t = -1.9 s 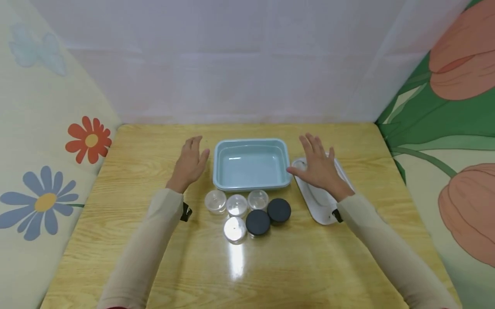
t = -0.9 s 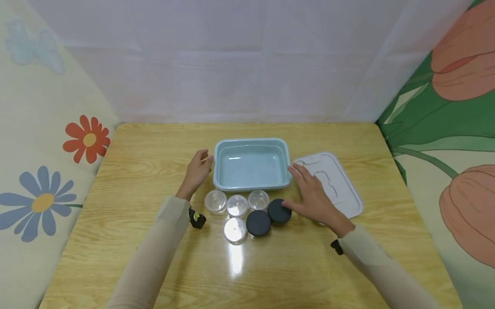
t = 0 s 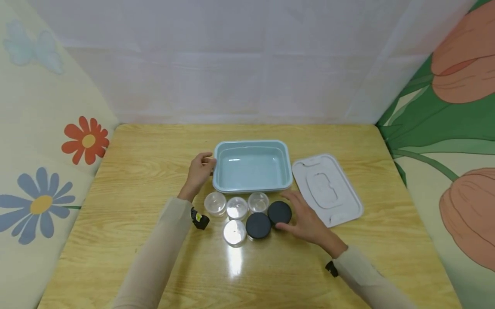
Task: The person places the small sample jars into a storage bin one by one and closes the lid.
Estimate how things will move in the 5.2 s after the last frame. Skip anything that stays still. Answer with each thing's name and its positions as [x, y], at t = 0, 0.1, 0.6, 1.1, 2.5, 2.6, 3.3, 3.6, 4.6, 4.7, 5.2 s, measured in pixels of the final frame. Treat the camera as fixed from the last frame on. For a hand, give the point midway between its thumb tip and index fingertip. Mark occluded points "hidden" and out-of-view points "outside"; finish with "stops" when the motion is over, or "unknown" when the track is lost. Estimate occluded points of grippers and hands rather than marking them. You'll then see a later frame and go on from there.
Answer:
small jar with black lid: [279, 214] [279, 214] [279, 214] [279, 214] [279, 214] [279, 214] [280, 214] [279, 214] [282, 214] [284, 213] [289, 206]

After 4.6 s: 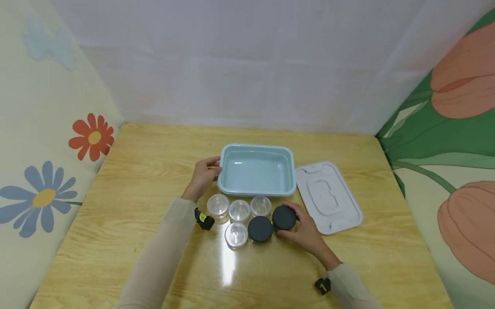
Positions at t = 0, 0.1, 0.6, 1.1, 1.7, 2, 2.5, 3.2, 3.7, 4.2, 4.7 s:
small jar with black lid: [284, 218] [286, 217] [292, 210] [294, 202] [292, 192] [288, 188] [279, 174] [264, 161] [252, 158] [244, 158] [238, 161]
right hand: [272, 217] [274, 216] [281, 209] [283, 201] [280, 191] [276, 186] [267, 173] [253, 161] [241, 156] [234, 158] [228, 161]

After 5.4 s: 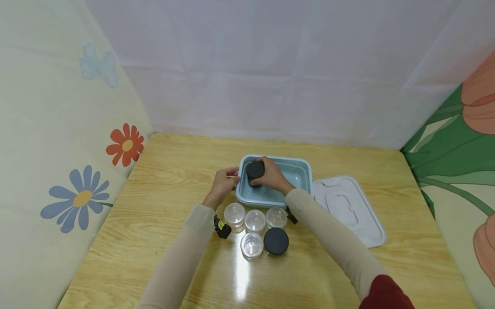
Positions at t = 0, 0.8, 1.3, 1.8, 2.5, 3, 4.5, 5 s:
right hand: [245, 171] [255, 168] [262, 172] [267, 179] [272, 195] [278, 206] [278, 232] [270, 238]

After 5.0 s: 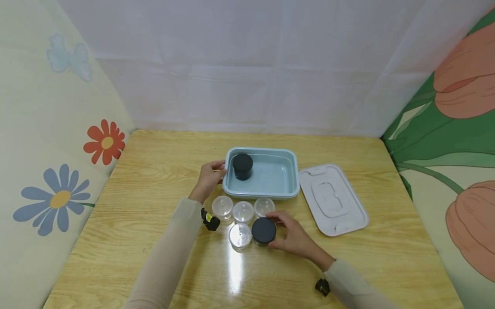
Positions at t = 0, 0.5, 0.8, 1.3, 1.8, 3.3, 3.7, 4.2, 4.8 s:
small jar with black lid: [264, 231] [263, 230] [264, 231] [263, 233] [267, 228] [269, 194] [266, 184] [261, 174] [255, 174]
right hand: [258, 229] [254, 230] [253, 230] [251, 233] [256, 227] [259, 194] [255, 183] [249, 172] [244, 172]

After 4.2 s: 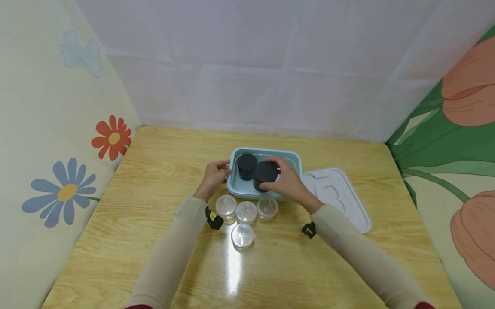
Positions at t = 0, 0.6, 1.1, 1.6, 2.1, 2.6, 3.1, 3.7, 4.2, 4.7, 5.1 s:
small jar with black lid: [265, 174] [259, 175] [255, 177] [252, 178] [250, 178] [246, 180] stops
right hand: [254, 172] [248, 172] [243, 175] [242, 178] [239, 178] [237, 179] [239, 179] [237, 179] [243, 177] [246, 179] [246, 187]

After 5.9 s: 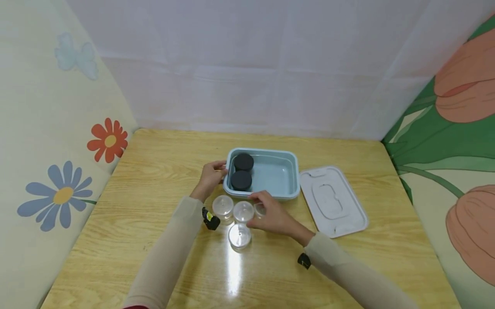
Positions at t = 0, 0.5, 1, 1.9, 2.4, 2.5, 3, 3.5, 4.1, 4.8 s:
small clear jar with clear lid: [240, 236] [240, 236] [240, 236] [239, 240] [237, 242] [237, 241] [237, 241] [239, 240] [244, 237] [256, 217]
right hand: [239, 212] [233, 225] [230, 232] [229, 239] [227, 242] [226, 242] [227, 241] [229, 239] [234, 236] [244, 216]

